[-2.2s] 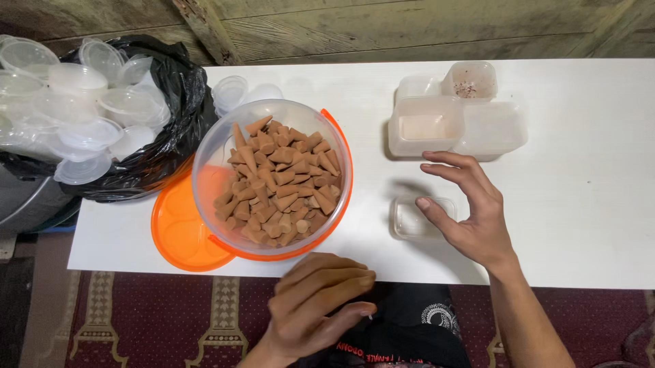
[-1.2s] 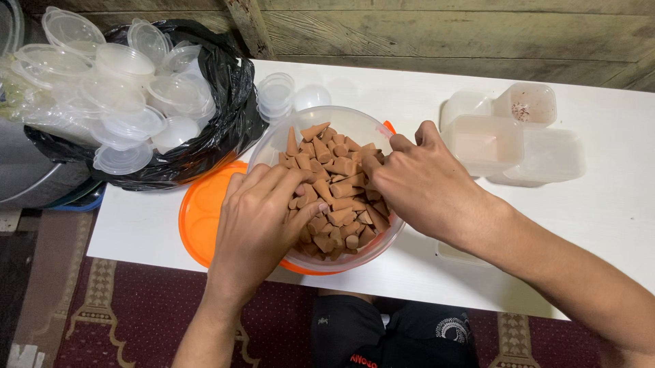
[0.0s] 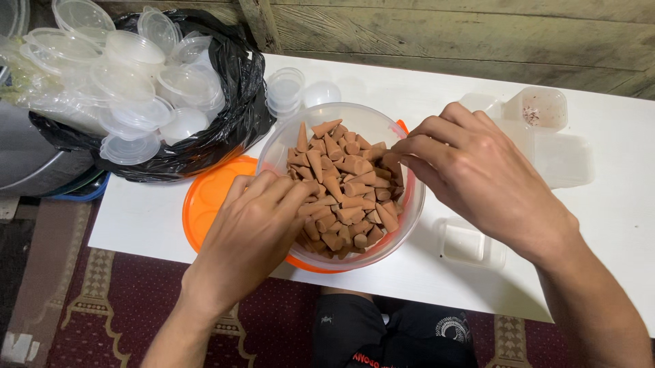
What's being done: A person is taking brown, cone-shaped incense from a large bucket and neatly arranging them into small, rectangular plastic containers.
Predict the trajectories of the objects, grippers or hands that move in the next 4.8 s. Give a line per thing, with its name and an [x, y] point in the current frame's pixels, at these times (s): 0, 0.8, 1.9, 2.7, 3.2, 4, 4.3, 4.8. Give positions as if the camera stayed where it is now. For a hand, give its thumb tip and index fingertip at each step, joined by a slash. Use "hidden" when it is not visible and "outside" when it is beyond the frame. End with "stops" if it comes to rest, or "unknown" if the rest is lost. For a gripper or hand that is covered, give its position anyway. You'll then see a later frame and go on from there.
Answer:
brown incense cone: [392, 158] [446, 183] [491, 238] [459, 229] stops
brown incense cone: [310, 198] [333, 207] hidden hidden [450, 227] stops
left hand: [299, 212]/[303, 210] [338, 214]/[337, 200] [469, 239]/[475, 234] [447, 230]/[451, 226] [448, 231]/[457, 211] [447, 243]/[457, 207] [463, 263]/[457, 204] [465, 269]/[456, 214]
right hand: [399, 169]/[398, 153] [476, 188]/[468, 177] [508, 246]/[494, 234] [471, 236]/[468, 233] [472, 235]/[468, 232] [469, 234]/[465, 227] [459, 236]/[457, 229] [449, 231]/[454, 229]

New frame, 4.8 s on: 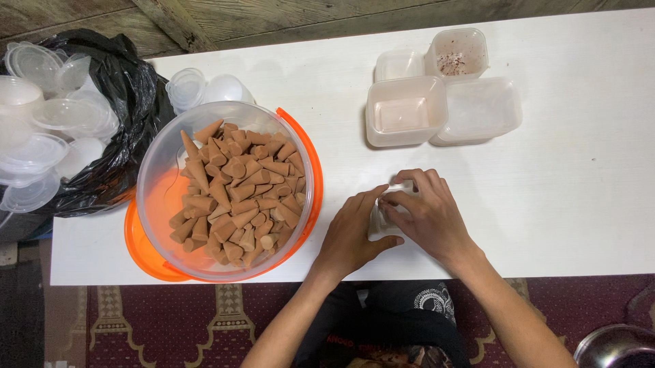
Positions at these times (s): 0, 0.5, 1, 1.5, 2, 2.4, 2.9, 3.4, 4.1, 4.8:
brown incense cone: hidden hidden hidden hidden hidden hidden [170, 182] [130, 200] [134, 219] [255, 259]
brown incense cone: hidden hidden hidden hidden hidden hidden hidden hidden [212, 208] [365, 192]
left hand: [399, 242]/[386, 187] [399, 245]/[383, 186] [394, 265]/[371, 195] [227, 293]/[229, 278] [164, 185]/[183, 158] [189, 191]/[203, 164] [178, 188]/[173, 171] [123, 203]/[114, 199] [122, 219]/[117, 210] [253, 260]/[255, 261]
right hand: [386, 204]/[391, 202] [403, 210]/[407, 204] [406, 217]/[412, 208] [305, 223]/[305, 209] [288, 210]/[297, 197] [291, 214]/[317, 199] [287, 218]/[309, 208] [222, 210]/[223, 205] [231, 224]/[230, 198] [372, 207]/[370, 183]

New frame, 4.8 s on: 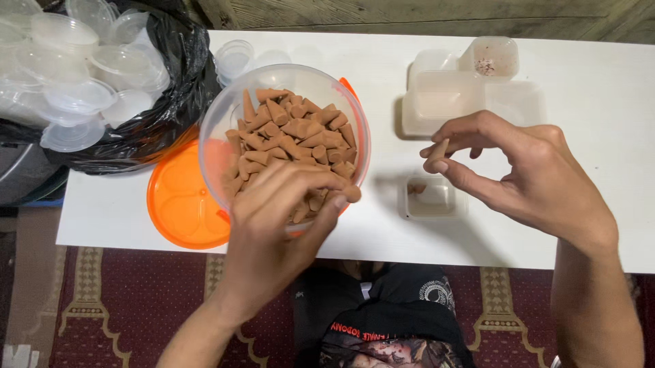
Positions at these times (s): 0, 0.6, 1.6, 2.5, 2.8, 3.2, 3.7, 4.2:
brown incense cone: [348, 193] [435, 196] [428, 189] hidden hidden [433, 185] [427, 186] hidden
brown incense cone: [436, 151] [460, 188] [444, 187] hidden hidden hidden hidden hidden
left hand: [347, 193]/[347, 196] [440, 197]/[440, 199] [426, 193]/[432, 187] [432, 190]/[444, 173] [427, 186]/[437, 181] [431, 183]/[434, 182] [425, 195]/[435, 175] [425, 189]/[432, 183]
right hand: [440, 166]/[442, 143] [469, 195]/[465, 184] [447, 188]/[447, 183] [449, 185]/[452, 181] [450, 183]/[451, 180] [450, 183]/[451, 180] [448, 186]/[451, 178] [448, 188]/[447, 183]

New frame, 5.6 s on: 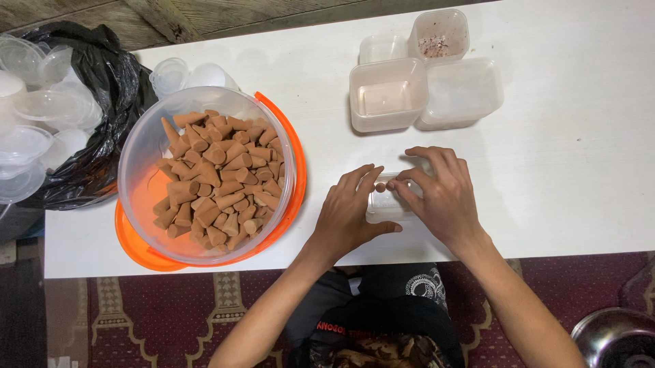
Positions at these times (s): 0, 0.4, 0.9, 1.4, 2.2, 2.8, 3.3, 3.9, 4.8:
left hand: [398, 231]/[382, 169] [394, 228]/[382, 171] [393, 232]/[384, 173] [381, 202]/[387, 165] [377, 197]/[385, 175] [377, 255]/[369, 205] [274, 301]/[271, 278] [136, 141]/[144, 116] [149, 125]/[155, 127]
right hand: [395, 179]/[404, 182] [392, 178]/[405, 184] [393, 186]/[402, 187] [415, 201]/[415, 168] [410, 197]/[410, 172] [424, 208]/[425, 173] [381, 195]/[379, 171] [214, 139]/[208, 122] [205, 130]/[204, 118]

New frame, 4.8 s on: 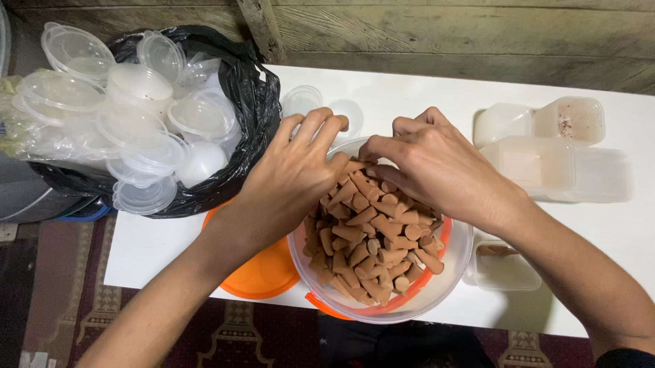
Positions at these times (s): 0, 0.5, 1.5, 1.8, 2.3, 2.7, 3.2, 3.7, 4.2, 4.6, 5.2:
brown incense cone: hidden hidden [564, 286] [597, 278] [552, 262] [507, 261] [498, 262] [490, 262] [483, 263] stops
brown incense cone: hidden [383, 163] [576, 245] [603, 248] [587, 258] [526, 264] [500, 261] [496, 261] [495, 263] [500, 264] [492, 266]
left hand: [323, 159]/[328, 162] [308, 163]/[324, 169] [566, 299]/[563, 278] [590, 284]/[592, 280] [554, 269]/[558, 259] [507, 273]/[511, 262] [477, 263]/[496, 250] [486, 273]/[499, 251] [512, 302]/[486, 240] [500, 299]/[484, 242] [498, 299]/[486, 242]
right hand: [372, 173]/[372, 160] [389, 169]/[384, 157] [610, 255]/[599, 241] [622, 255]/[627, 244] [603, 267]/[594, 255] [538, 274]/[529, 264] [511, 273]/[508, 272] [500, 266]/[500, 266] [501, 271]/[500, 264] [510, 274]/[508, 268] [504, 271]/[499, 268]

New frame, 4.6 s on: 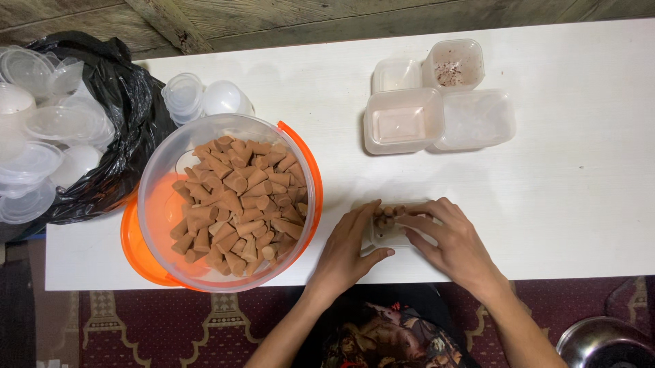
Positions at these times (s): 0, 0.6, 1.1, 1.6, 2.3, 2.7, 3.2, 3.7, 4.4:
left hand: [393, 255]/[377, 203] [391, 255]/[378, 202] [390, 259]/[377, 204] [376, 237]/[380, 212] [376, 225]/[378, 217] [375, 223]/[376, 218] [378, 229]/[379, 215] [398, 255]/[383, 204] [397, 255]/[382, 204]

